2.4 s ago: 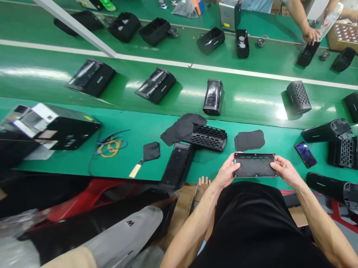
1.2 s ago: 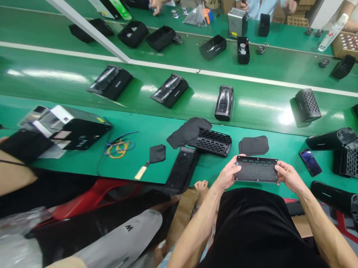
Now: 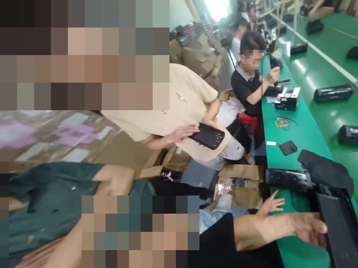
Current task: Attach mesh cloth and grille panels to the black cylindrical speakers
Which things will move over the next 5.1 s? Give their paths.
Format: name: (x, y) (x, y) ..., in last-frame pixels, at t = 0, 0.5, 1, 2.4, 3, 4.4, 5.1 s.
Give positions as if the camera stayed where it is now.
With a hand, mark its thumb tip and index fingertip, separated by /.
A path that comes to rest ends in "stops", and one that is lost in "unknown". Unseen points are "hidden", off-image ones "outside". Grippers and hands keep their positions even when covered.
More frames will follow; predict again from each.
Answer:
black grille panel lined with mesh: (340, 227) outside outside outside outside outside outside
left hand: (326, 234)/(346, 241) (346, 251)/outside outside outside unknown

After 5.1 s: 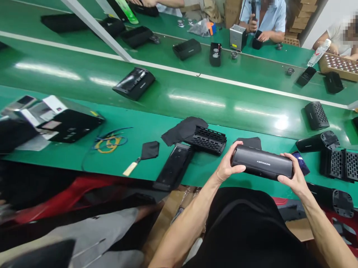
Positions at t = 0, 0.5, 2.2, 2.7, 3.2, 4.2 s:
black grille panel lined with mesh: (261, 173) (257, 174) (283, 112) stops
black cylindrical speaker: (262, 163) (258, 164) (282, 113) stops
black perforated grille panel: (208, 139) (208, 139) (208, 139) (235, 142) (257, 171) (258, 172)
black mesh cloth sheet: (250, 142) (250, 142) (250, 142) (250, 142) (250, 142) (259, 157)
left hand: (244, 168)/(242, 143) (244, 164)/(240, 146) (249, 166)/(248, 156) (247, 163)/(249, 156) (243, 160)/(248, 156) (251, 151)/(250, 152)
right hand: (278, 176)/(283, 155) (275, 172)/(279, 157) (249, 136)/(254, 135) (248, 158)/(247, 158) (264, 166)/(265, 170) (265, 150)/(263, 157)

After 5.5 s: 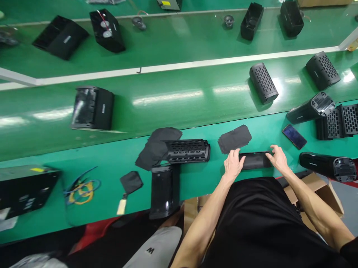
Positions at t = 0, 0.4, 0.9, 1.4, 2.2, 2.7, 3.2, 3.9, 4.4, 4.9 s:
black cylindrical speaker: (310, 109) (310, 109) (310, 109) (310, 109) (310, 109) (310, 109) (310, 109) (302, 109) (317, 115) (258, 138)
black perforated grille panel: (256, 160) (254, 160) (255, 162) (254, 161) (254, 161) (240, 156) (186, 167) (215, 167) (222, 164) (230, 166)
black mesh cloth sheet: (256, 161) (254, 161) (255, 165) (254, 164) (252, 164) (232, 163) (179, 170) (211, 170) (213, 176) hidden
left hand: (243, 157)/(240, 150) (242, 154)/(239, 153) (239, 157)/(237, 153) (237, 158)/(237, 152) (234, 159)/(235, 151) (208, 178)/(225, 150) (189, 177)/(194, 157) (197, 173)/(209, 157) (199, 178)/(229, 152) (230, 169)/(241, 143)
right hand: (267, 154)/(269, 150) (266, 151)/(270, 152) (269, 151)/(269, 151) (269, 153)/(269, 149) (270, 152)/(270, 151) (259, 150)/(264, 154) (222, 150)/(228, 147) (307, 110)/(321, 90) (324, 134)/(313, 108) (237, 154)/(241, 112)

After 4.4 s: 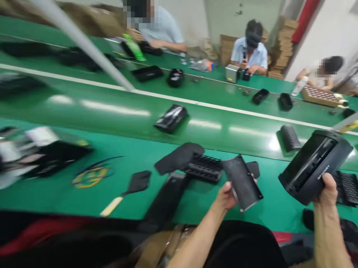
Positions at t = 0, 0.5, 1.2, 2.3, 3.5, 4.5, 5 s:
black cylindrical speaker: (315, 167) (269, 174) (264, 169) (265, 168) (255, 194) (275, 137) (275, 137)
black perforated grille panel: (243, 182) (256, 181) (249, 170) (263, 187) (254, 206) (276, 136) (276, 136)
black perforated grille panel: (204, 167) (204, 167) (204, 167) (204, 167) (204, 167) (204, 167) (228, 195)
left hand: (225, 188)/(247, 177) (249, 187)/(258, 171) (254, 181)/(255, 165) (246, 179)/(254, 172) (245, 184)/(241, 172) (225, 190)/(225, 201) (199, 197)/(214, 194)
right hand: (319, 174)/(311, 158) (258, 175)/(264, 148) (264, 194)/(277, 159) (264, 199)/(279, 162) (276, 192)/(275, 180) (239, 166)/(241, 168) (242, 181)/(242, 182)

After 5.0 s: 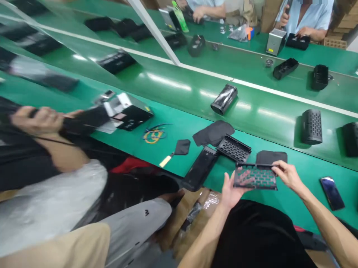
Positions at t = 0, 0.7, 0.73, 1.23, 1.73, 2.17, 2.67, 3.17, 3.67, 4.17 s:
black perforated grille panel: (255, 176) (267, 191) (266, 190) (278, 184) (283, 194) (285, 195) (284, 195) (285, 195) (285, 194) (289, 189)
black mesh cloth sheet: (272, 157) (282, 157) (283, 158) (279, 183) (281, 196) (283, 196) (282, 197) (282, 196) (283, 196) (287, 191)
left hand: (230, 172)/(242, 172) (261, 180)/(259, 179) (261, 179)/(259, 178) (270, 174)/(269, 173) unknown
right hand: (271, 169)/(271, 169) (290, 159)/(293, 164) (293, 159)/(296, 165) (273, 192)/(273, 188) (300, 189)/(303, 198) (303, 194)/(301, 198) (304, 195)/(303, 199) (305, 194)/(304, 201) (306, 193)/(304, 200) (311, 193)/(310, 198)

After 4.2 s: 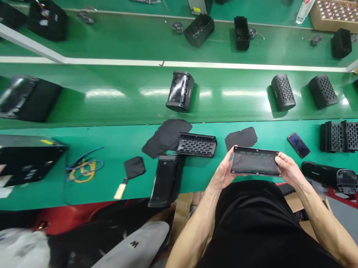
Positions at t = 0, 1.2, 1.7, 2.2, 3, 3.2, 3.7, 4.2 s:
black cylindrical speaker: (180, 92) (213, 86) (275, 117) (268, 140) (261, 129) (264, 138) stops
black perforated grille panel: (256, 162) hidden (228, 157) (250, 164) (244, 146) (258, 162) (262, 164) (258, 160)
black mesh cloth sheet: (256, 163) hidden (228, 158) hidden hidden hidden hidden hidden
right hand: (274, 157)/(276, 160) (191, 84)/(198, 89) (284, 124)/(273, 124) (268, 165)/(269, 128) (268, 166)/(286, 139) (277, 167)/(286, 141) (286, 161)/(286, 137) (267, 165)/(270, 132)

